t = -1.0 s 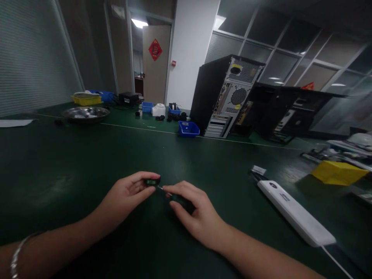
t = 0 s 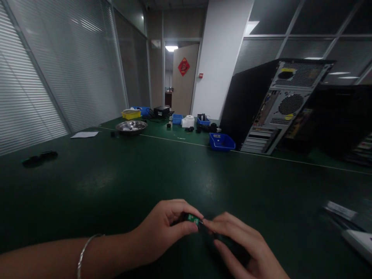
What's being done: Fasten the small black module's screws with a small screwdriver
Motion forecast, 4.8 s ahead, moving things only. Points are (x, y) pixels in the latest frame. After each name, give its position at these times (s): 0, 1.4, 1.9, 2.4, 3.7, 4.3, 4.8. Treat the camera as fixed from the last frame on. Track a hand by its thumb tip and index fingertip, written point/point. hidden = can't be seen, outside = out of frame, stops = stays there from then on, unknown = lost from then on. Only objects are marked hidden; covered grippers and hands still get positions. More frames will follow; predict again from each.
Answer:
small screwdriver with dark green handle: (223, 239) hidden hidden (222, 234) (223, 250) (226, 254) (225, 250)
small black module with green circuit board: (193, 219) (194, 215) (193, 216) (193, 216) (190, 224) (191, 231) (190, 223)
left hand: (199, 229)/(206, 221) (193, 240)/(191, 211) (192, 231)/(196, 210) (193, 229)/(197, 211) (200, 239)/(202, 224) (202, 249)/(204, 231) (203, 243)/(206, 226)

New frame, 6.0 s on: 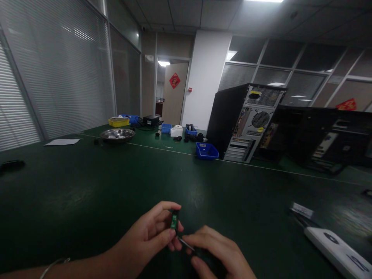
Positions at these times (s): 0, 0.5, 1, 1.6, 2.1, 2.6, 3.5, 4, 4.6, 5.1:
small screwdriver with dark green handle: (199, 253) (205, 247) (210, 241) (213, 258) (208, 251) (203, 245) (211, 263) (209, 244) (204, 247) (198, 264)
small black module with green circuit board: (174, 222) (178, 223) (179, 223) (180, 244) (177, 237) (173, 229) (180, 245) (169, 256) (175, 263) (181, 264)
left hand: (180, 230)/(183, 210) (179, 232)/(185, 213) (181, 246)/(186, 221) (182, 259)/(190, 231) unknown

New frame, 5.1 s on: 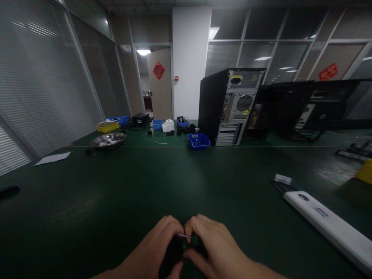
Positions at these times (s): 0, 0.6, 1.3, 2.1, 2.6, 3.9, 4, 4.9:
small screwdriver with dark green handle: (196, 241) (205, 242) (204, 243) (205, 237) (198, 231) (198, 236) stops
small black module with green circuit board: (182, 245) (182, 241) (182, 237) (175, 232) (176, 230) (172, 225) (171, 226) (169, 218)
left hand: (174, 263)/(187, 246) (188, 261)/(189, 236) (188, 260)/(187, 230) (180, 236)/(186, 226) (177, 228)/(190, 221) (177, 237)/(183, 226) (178, 236)/(183, 226) (179, 225)/(181, 213)
right hand: (192, 255)/(187, 245) (187, 251)/(197, 247) (191, 246)/(193, 247) (196, 238)/(193, 243) (196, 238)/(188, 231) (193, 244)/(179, 231) (193, 243)/(179, 229) (194, 240)/(179, 229)

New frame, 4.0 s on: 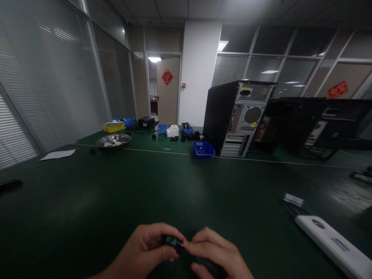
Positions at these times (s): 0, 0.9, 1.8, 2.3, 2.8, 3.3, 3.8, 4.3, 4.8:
small screwdriver with dark green handle: (202, 260) (203, 259) (207, 254) (199, 259) (202, 253) (204, 248) (200, 254) (204, 246) (204, 260)
small black module with green circuit board: (173, 242) (170, 233) (172, 239) (172, 244) (173, 243) (179, 267) (181, 262) (189, 252) (186, 262)
left hand: (179, 255)/(185, 244) (181, 242)/(183, 228) (178, 253)/(183, 236) (177, 257)/(180, 244) (179, 252)/(181, 240) (186, 274)/(198, 272) outside/(183, 260) outside/(191, 248) outside/(193, 256)

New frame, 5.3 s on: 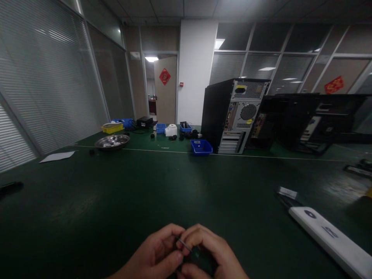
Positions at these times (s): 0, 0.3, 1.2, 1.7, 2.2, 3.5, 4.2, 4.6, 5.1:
small screwdriver with dark green handle: (198, 257) (202, 244) (196, 246) (197, 247) stops
small black module with green circuit board: (178, 250) (169, 233) (168, 230) (169, 236) (169, 234) (170, 239) (170, 237) stops
left hand: (186, 256)/(194, 246) (172, 229)/(182, 221) (174, 233)/(181, 227) (176, 244)/(184, 229) (173, 243)/(181, 230) (177, 248)/(186, 236) (177, 247)/(185, 240) (178, 245)/(185, 238) (179, 242)/(184, 238)
right hand: (183, 269)/(184, 260) (189, 251)/(188, 245) (191, 252)/(179, 242) (192, 251)/(180, 243) (192, 253)/(181, 246) (191, 257)/(182, 252) (191, 258)/(183, 252) (190, 252)/(183, 249) (192, 255)/(183, 251)

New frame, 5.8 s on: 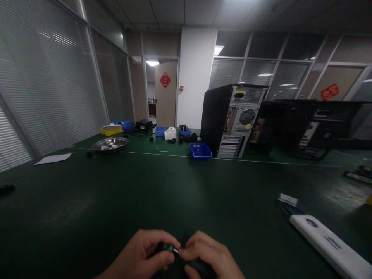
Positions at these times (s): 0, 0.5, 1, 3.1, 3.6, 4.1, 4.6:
small screwdriver with dark green handle: (195, 263) (196, 256) (197, 250) (197, 253) (202, 247) (200, 261) (209, 252)
small black module with green circuit board: (167, 248) (169, 232) (172, 236) (168, 238) (181, 277) (183, 275) (185, 256)
left hand: (175, 260)/(182, 252) (170, 235)/(180, 222) (173, 251)/(180, 221) (173, 243)/(176, 236) (182, 265)/(189, 246) outside/(180, 278) outside/(190, 247)

